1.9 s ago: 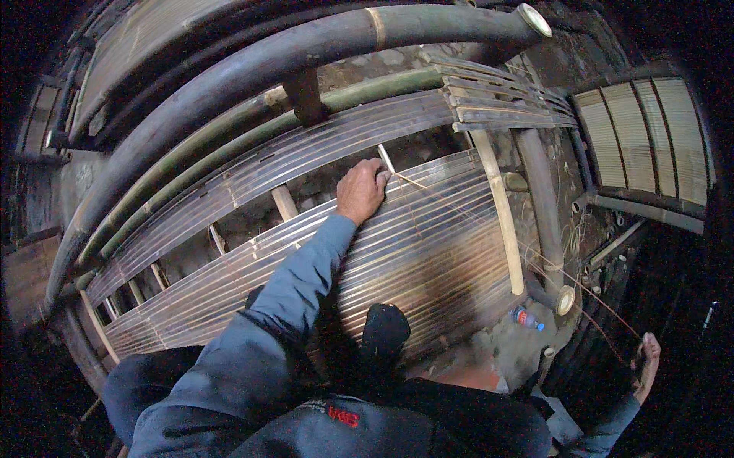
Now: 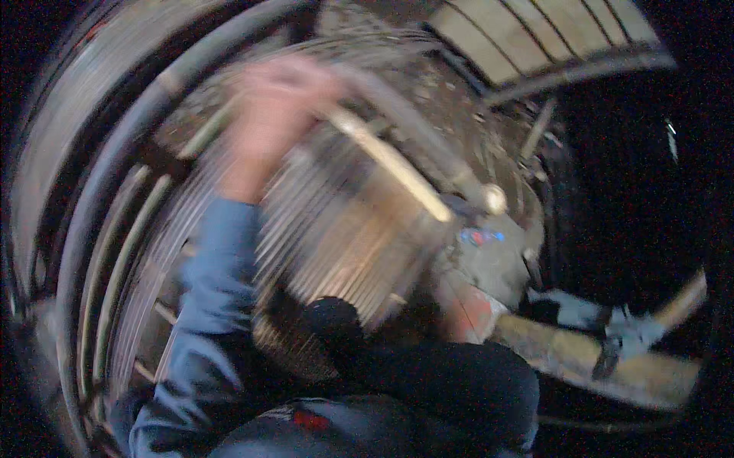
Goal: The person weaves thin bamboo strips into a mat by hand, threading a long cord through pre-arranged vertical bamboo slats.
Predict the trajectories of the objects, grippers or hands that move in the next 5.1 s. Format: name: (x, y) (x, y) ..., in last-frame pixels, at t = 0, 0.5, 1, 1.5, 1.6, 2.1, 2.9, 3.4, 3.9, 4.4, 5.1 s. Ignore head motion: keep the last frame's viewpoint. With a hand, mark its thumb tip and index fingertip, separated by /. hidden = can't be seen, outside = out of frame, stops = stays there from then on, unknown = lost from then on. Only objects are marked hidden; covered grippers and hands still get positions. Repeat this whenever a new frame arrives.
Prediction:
thin brown cord: hidden (301, 206) (317, 179) (323, 168) (321, 170) (325, 159) (266, 154) (264, 168) (273, 171) (292, 168) (522, 180)
long thin bamboo slat: hidden hidden (176, 239) (190, 258) (192, 257) (186, 264) (198, 267) stops
left hand: (334, 89)/(335, 87) (438, 290)/(438, 282) (220, 191)/(217, 175) (244, 184)/(241, 194) (244, 180)/(242, 193) (246, 182)/(243, 189) (254, 181)/(255, 173) (252, 172)/(251, 175) (249, 178)/(251, 181) (246, 176)/(249, 182) (249, 170)/(247, 158)
right hand: (517, 379)/(513, 379) (345, 214)/(337, 223) (373, 169)/(374, 178) (382, 162)/(379, 168) (380, 159)/(377, 166) (380, 144)/(378, 146) (273, 144)/(266, 141) (260, 158)/(267, 155) (296, 164)/(298, 177) (323, 159)/(329, 151) (655, 194)/(655, 178)

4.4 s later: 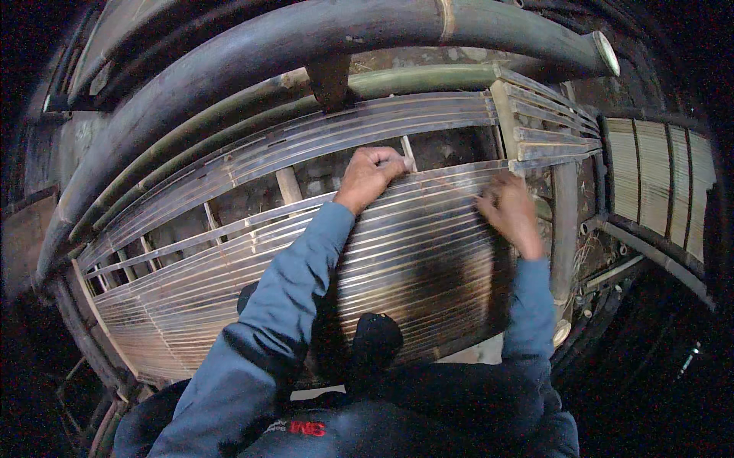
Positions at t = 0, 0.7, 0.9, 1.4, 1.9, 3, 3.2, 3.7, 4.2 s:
thin brown cord: (447, 189) (582, 325) (594, 350) hidden hidden hidden hidden hidden hidden
thin brown cord: hidden hidden hidden hidden hidden hidden hidden (265, 254) (238, 263)
long thin bamboo slat: (289, 208) (289, 208) (289, 208) (289, 208) (289, 208) (204, 240) (209, 238) (196, 240) (196, 240)
left hand: (407, 167)/(403, 171) (410, 159)/(412, 143) (414, 168)/(418, 148) (269, 286)/(272, 266) (104, 325)/(103, 320) (105, 286)/(103, 281) (102, 289)/(98, 283) (152, 300)/(149, 290) (193, 327)/(197, 321)
right hand: (480, 206)/(489, 202) (646, 416)/(656, 404) unknown

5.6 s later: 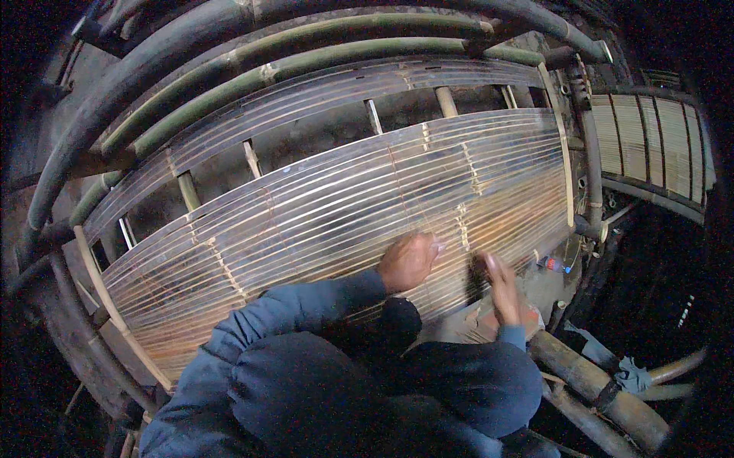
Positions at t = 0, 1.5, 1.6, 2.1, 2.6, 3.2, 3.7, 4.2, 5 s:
thin brown cord: (401, 195) (402, 143) (405, 144) (420, 157) (630, 261) hidden hidden hidden hidden
thin brown cord: (270, 206) hidden hidden hidden hidden hidden (267, 196) (266, 194) (284, 165)
left hand: (439, 248)/(432, 252) (381, 133)/(379, 133) (381, 131)/(380, 132) (391, 138)/(389, 139) (397, 143)/(389, 131) (345, 261)/(346, 244) (137, 255)/(125, 246) (138, 252)/(128, 245) (270, 166)/(273, 166)
right hand: (489, 258)/(480, 253) (402, 128)/(402, 124) (406, 124)/(409, 122) (424, 148)/(430, 143) (673, 289)/(672, 276) (597, 327)/(599, 328) (304, 189)/(322, 195) (300, 182)/(298, 186) (421, 129)/(413, 124)

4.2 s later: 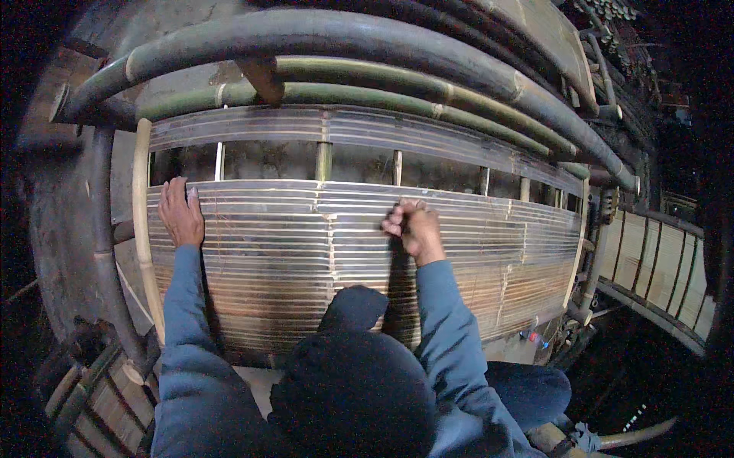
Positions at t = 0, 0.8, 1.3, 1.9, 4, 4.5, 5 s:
thin brown cord: (398, 200) (466, 197) (404, 185) (396, 185) hidden hidden hidden
thin brown cord: (224, 214) hidden hidden hidden hidden hidden (247, 208)
left hand: (192, 191)/(182, 178) (382, 175)/(381, 176) (383, 181)/(385, 170) (389, 179)/(389, 176) (204, 219)/(212, 222) (231, 322)/(225, 318) (228, 258)/(220, 256)
right hand: (404, 199)/(402, 202) (532, 208)/(525, 201) (411, 180)/(410, 174) (414, 179)/(402, 166) (320, 174)/(317, 180) (280, 191)/(274, 197) (260, 216)/(264, 219)

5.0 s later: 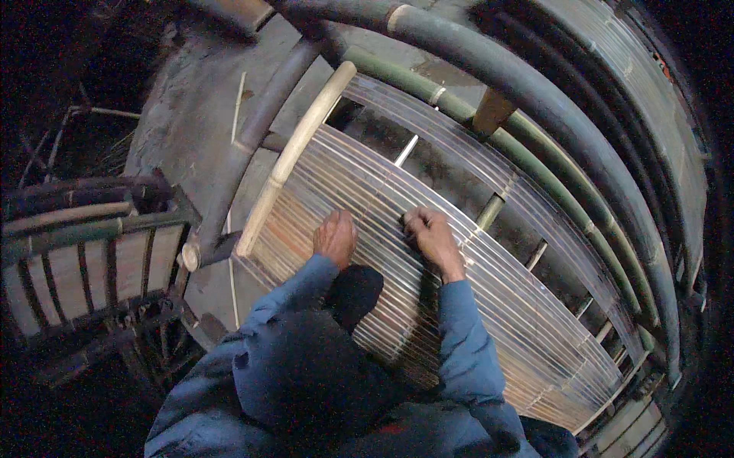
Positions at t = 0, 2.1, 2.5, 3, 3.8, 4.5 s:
thin brown cord: (396, 200) (377, 182) (401, 191) (431, 221) (423, 168) (421, 173)
left hand: (351, 228)/(344, 222) (385, 325)/(390, 318) (364, 299)/(368, 286) (411, 208)/(411, 198) (395, 163)/(384, 165) (397, 155)/(399, 154)
right hand: (408, 217)/(407, 220) (385, 185)/(396, 187) (416, 179)/(410, 180) (474, 262)/(464, 261) (471, 200)/(468, 189) (424, 172)/(428, 171)

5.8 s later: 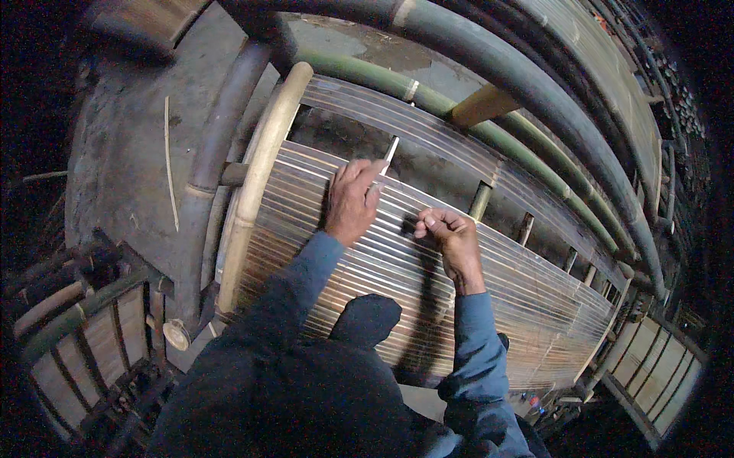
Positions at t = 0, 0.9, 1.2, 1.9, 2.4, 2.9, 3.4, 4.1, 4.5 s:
thin brown cord: (401, 208) (366, 208) (383, 187) (431, 239) (410, 230) (412, 217) (435, 174) (401, 167) (386, 161)
long thin bamboo slat: hidden hidden hidden hidden (479, 194) (473, 206) (492, 223) (482, 216) (482, 216)
left hand: (382, 191)/(391, 168) (365, 176)/(369, 174) (339, 156)/(338, 144) (406, 214)/(407, 192) (368, 169)/(366, 141) (369, 159)/(365, 157) (374, 163)/(367, 160) (378, 154)/(374, 153) (383, 154)/(380, 160)
right hand: (428, 214)/(422, 216) (378, 186)/(371, 180) (455, 223)/(448, 220) (464, 262)/(455, 264) (426, 268)/(416, 272) (442, 251)/(433, 254) (450, 204)/(452, 208) (397, 162)/(402, 166) (393, 155)/(381, 151)

